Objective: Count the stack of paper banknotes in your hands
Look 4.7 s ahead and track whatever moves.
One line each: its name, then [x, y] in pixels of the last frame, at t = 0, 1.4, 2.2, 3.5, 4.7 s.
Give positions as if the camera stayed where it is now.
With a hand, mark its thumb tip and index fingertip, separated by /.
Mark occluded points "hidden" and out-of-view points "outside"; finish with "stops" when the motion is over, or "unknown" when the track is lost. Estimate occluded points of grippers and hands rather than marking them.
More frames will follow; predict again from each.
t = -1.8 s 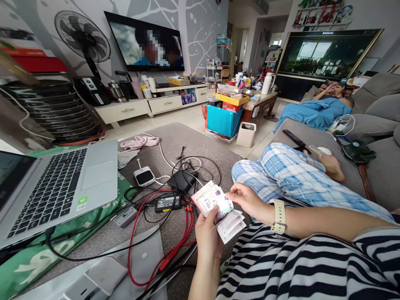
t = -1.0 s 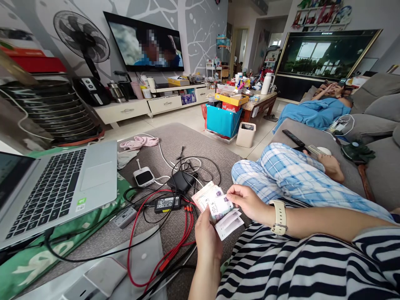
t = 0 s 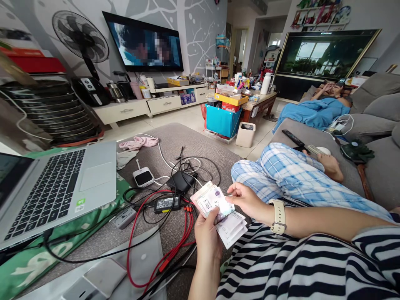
left hand: [220, 208]/[215, 200] [213, 205]/[212, 199] stops
right hand: [226, 199]/[228, 195] [224, 199]/[230, 201] [225, 198]/[232, 202] [223, 222]/[219, 195] [224, 196]/[230, 202]

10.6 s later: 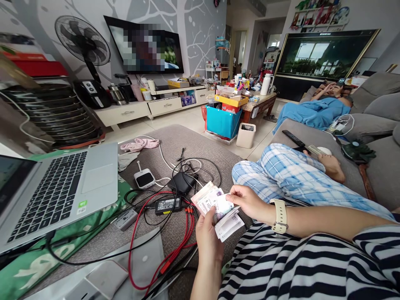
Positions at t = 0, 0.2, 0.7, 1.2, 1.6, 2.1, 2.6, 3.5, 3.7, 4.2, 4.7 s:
right hand: [226, 197]/[232, 202] [225, 197]/[232, 202] [225, 199]/[229, 206] [226, 198]/[231, 207] [226, 197]/[228, 209] unknown

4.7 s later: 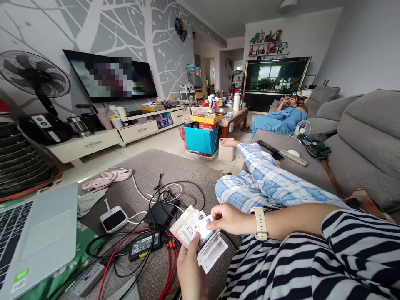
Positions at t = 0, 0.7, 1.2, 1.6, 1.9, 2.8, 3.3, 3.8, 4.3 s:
stack of paper banknotes: [199, 238] [201, 239] [201, 240] [194, 240] [199, 239] [199, 240] [197, 240] [191, 241] [192, 242]
left hand: [198, 235]/[194, 226] [200, 236]/[196, 228] [193, 234]/[196, 226] [190, 236]/[192, 228] [194, 236]/[195, 224] [199, 236]/[195, 229] [189, 237]/[193, 228] stops
right hand: [205, 230]/[215, 225] [204, 227]/[214, 224] [202, 220]/[210, 221] [202, 225]/[207, 228] [198, 227]/[204, 228] [204, 226]/[214, 227] [202, 226]/[209, 228] [198, 225]/[203, 231] [199, 224]/[206, 231]

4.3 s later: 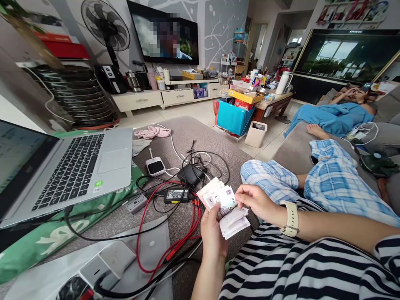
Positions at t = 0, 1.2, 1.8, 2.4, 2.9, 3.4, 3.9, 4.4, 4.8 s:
left hand: [221, 203]/[219, 196] [221, 203]/[224, 197] [224, 204]/[223, 197] [226, 204]/[223, 198] [229, 204]/[224, 198] [220, 202]/[222, 197] [223, 203]/[224, 198] [223, 203]/[223, 197] [227, 203]/[224, 197]

